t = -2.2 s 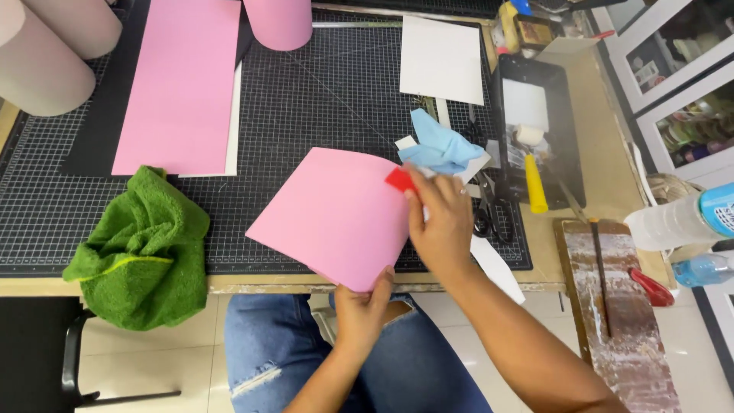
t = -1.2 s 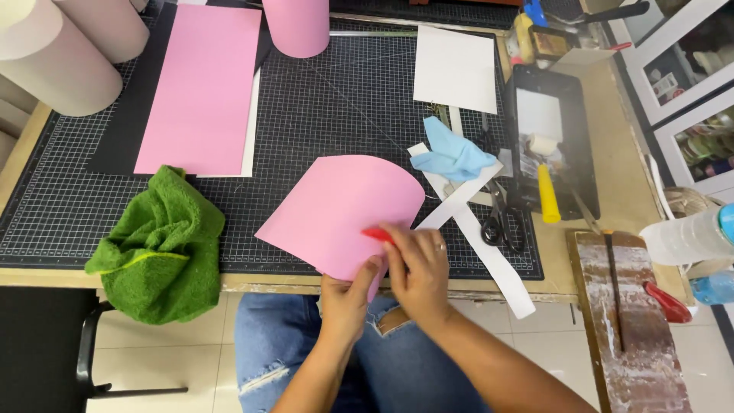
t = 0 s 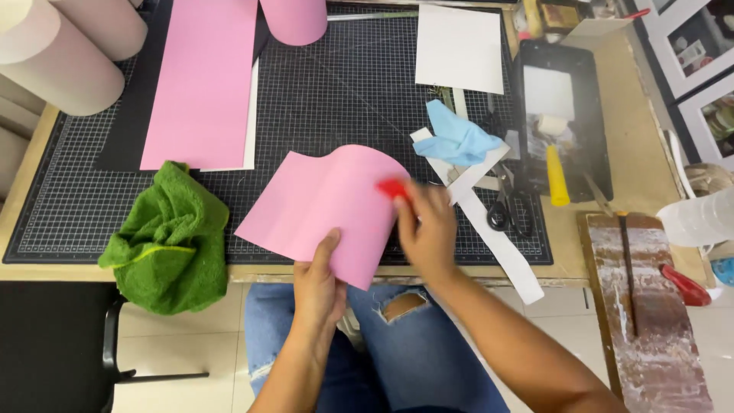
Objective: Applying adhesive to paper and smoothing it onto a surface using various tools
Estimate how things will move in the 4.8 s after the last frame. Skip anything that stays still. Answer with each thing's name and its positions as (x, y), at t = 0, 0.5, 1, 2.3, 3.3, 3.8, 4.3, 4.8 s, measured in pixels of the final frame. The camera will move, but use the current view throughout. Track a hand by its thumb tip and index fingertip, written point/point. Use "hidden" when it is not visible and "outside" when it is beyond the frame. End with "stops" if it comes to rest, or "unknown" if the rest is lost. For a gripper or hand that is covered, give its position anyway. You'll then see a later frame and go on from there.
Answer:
red plastic squeegee: (393, 188) (364, 223) (364, 214) (376, 200) (373, 204) (413, 175) (368, 216) (398, 196)
left hand: (337, 227)/(330, 220) (331, 225)/(328, 223) (323, 227)/(322, 228) (380, 256)/(376, 274) (375, 254)/(378, 242) (380, 256)/(386, 258) (380, 259)/(384, 273) (383, 258)/(389, 248)
right hand: (398, 198)/(401, 181) (368, 233)/(364, 211) (375, 226)/(367, 204) (397, 209)/(374, 191) (400, 217)/(368, 197) (418, 183)/(420, 159) (391, 228)/(364, 204) (409, 203)/(403, 184)

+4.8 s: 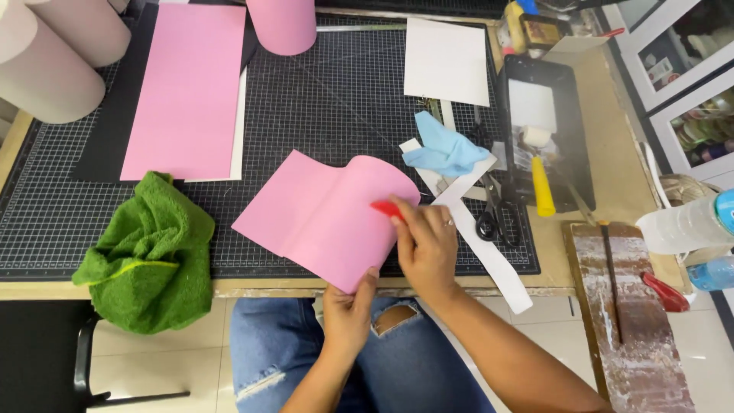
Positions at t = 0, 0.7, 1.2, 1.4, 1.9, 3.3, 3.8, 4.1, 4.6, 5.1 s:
red plastic squeegee: (388, 209) (416, 185) (408, 189) (400, 195) (424, 179) (363, 238) (372, 177) (368, 252) (348, 239) (347, 236)
left hand: (373, 271)/(378, 260) (376, 275)/(378, 263) (381, 274)/(387, 285) (379, 274)/(386, 280) (373, 277)/(376, 288) (357, 266)/(343, 255) (357, 270)/(343, 261) (359, 268)/(345, 256) stops
right hand: (398, 216)/(392, 197) (419, 194)/(420, 171) (412, 199)/(417, 178) (407, 207)/(409, 184) (426, 188)/(429, 163) (386, 236)/(369, 231) (381, 180)/(367, 172) (392, 250)/(374, 244) (372, 240)/(353, 231) (370, 237)/(353, 230)

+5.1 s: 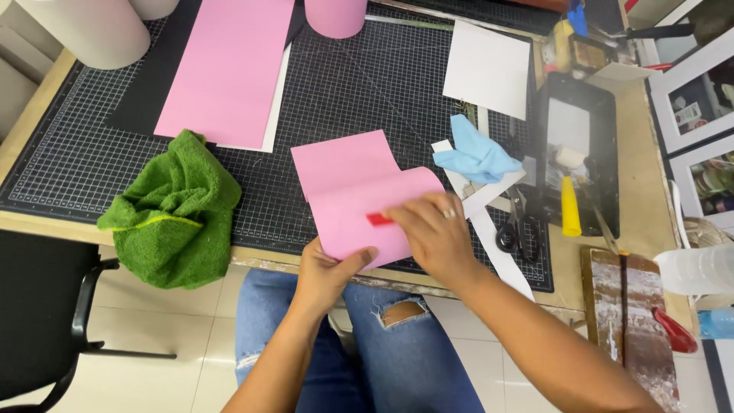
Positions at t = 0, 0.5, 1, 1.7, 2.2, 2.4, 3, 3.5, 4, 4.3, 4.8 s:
red plastic squeegee: (380, 218) (376, 212) (382, 173) (413, 246) (381, 188) (367, 250) (357, 234) (353, 238) (355, 238) (380, 179) (366, 202)
left hand: (380, 252)/(367, 237) (380, 250)/(367, 232) (376, 253)/(363, 233) (379, 252)/(366, 236) (369, 252)/(358, 237) (373, 252)/(365, 234) (372, 253)/(364, 237) (376, 260)/(369, 244) (375, 262)/(369, 245) (375, 264)/(367, 250) (375, 266)/(365, 258)
right hand: (402, 222)/(386, 213) (399, 215)/(383, 208) (395, 179)/(381, 168) (431, 249)/(419, 241) (395, 189)/(385, 182) (389, 253)/(372, 242) (378, 234)/(361, 226) (376, 238)/(359, 230) (377, 237)/(359, 227) (392, 184)/(381, 174) (382, 202)/(369, 194)

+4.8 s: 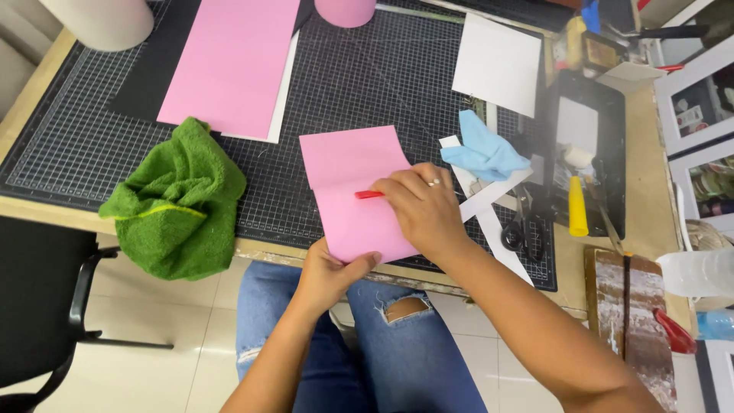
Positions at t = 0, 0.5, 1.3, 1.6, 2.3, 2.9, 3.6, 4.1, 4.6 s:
cardboard tube with pink paper wrap: (365, 198) (365, 198) (362, 197) (371, 191) (371, 192) (374, 192) (377, 189) stops
red plastic squeegee: (370, 194) (385, 199) (381, 193) (393, 249) (392, 226) (389, 249) (393, 255) (362, 307) (411, 256)
left hand: (378, 259)/(367, 250) (380, 261)/(368, 247) (378, 263)/(368, 249) (381, 255)/(369, 239) (364, 219)/(362, 219) (364, 207)/(360, 209) (341, 190)/(341, 194) (330, 186)/(332, 189) (336, 196)/(332, 194)
right hand: (387, 194)/(374, 186) (405, 201)/(391, 193) (399, 192)/(387, 183) (413, 253)/(398, 242) (410, 230)/(399, 217) (409, 255)/(395, 242) (392, 261)/(401, 216) (374, 301)/(353, 282) (428, 260)/(421, 245)

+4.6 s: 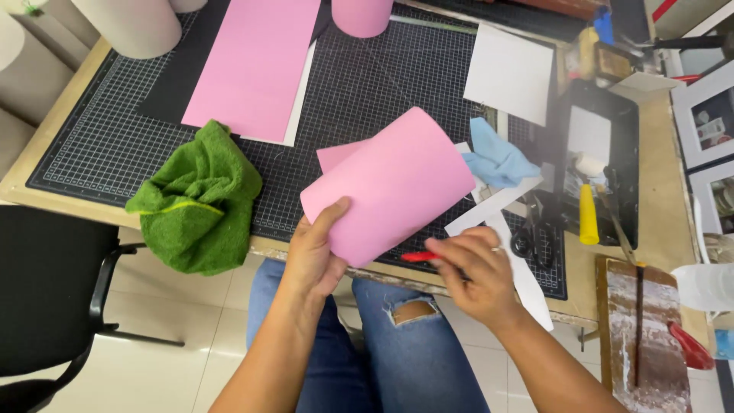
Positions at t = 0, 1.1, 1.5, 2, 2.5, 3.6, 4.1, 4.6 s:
cardboard tube with pink paper wrap: (388, 186) (381, 191) (377, 198) (382, 202) (382, 199) (376, 191) (379, 180) (391, 193)
red plastic squeegee: (420, 256) (458, 183) (446, 191) (454, 195) (436, 213) (443, 178) (385, 237) (473, 200)
left hand: (349, 194)/(345, 192) (393, 259)/(394, 246) (392, 275)/(391, 266) (401, 291)/(393, 266) (381, 255)/(370, 240) (405, 257)/(399, 242) (404, 257)/(402, 254) (384, 252)/(374, 247)
right hand: (437, 260)/(430, 245) (458, 189)/(466, 178) (444, 196)/(447, 188) (454, 201)/(459, 189) (449, 217)/(440, 208) (446, 184)/(452, 169) (385, 248)/(383, 226) (475, 210)/(479, 190)

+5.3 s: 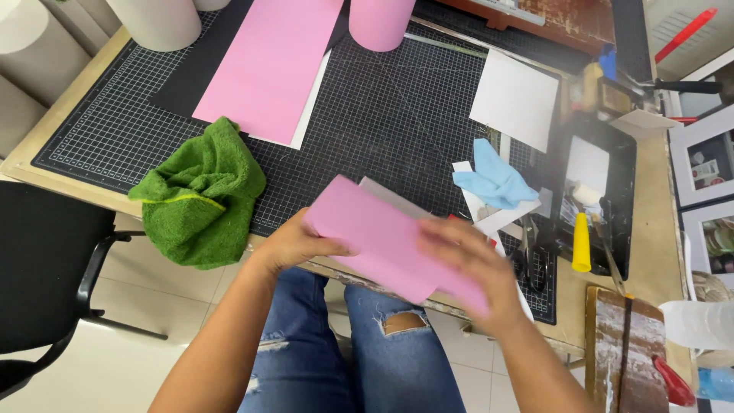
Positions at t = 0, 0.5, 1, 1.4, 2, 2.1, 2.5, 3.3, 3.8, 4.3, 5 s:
cardboard tube with pink paper wrap: (384, 239) (367, 264) (355, 271) (390, 270) (397, 255) (398, 254) (401, 248) (405, 241) (400, 241) (372, 257) (389, 244)
yellow-handled glue roller: (580, 231) (580, 231) (580, 231) (580, 231) (580, 231) (580, 231) (580, 231) (585, 224) (595, 212) (593, 172) (599, 201)
left hand: (355, 254)/(349, 245) (338, 268)/(328, 268) (369, 269)/(374, 268) (382, 266)/(393, 263) (343, 270)/(365, 246) (329, 270)/(356, 238) (309, 254)/(326, 226) (355, 284)/(362, 270) (352, 277)/(359, 257) (315, 269)/(295, 279) (345, 279)/(342, 243)
right hand: (431, 277)/(424, 246) (375, 363)/(364, 357) (549, 250)/(564, 233) (468, 288)/(463, 268) (404, 318)/(389, 308) (407, 316)/(391, 306) (412, 310)/(398, 300) (592, 226)/(609, 213) (598, 226)/(605, 210) (595, 182)/(602, 170) (615, 203)/(611, 203)

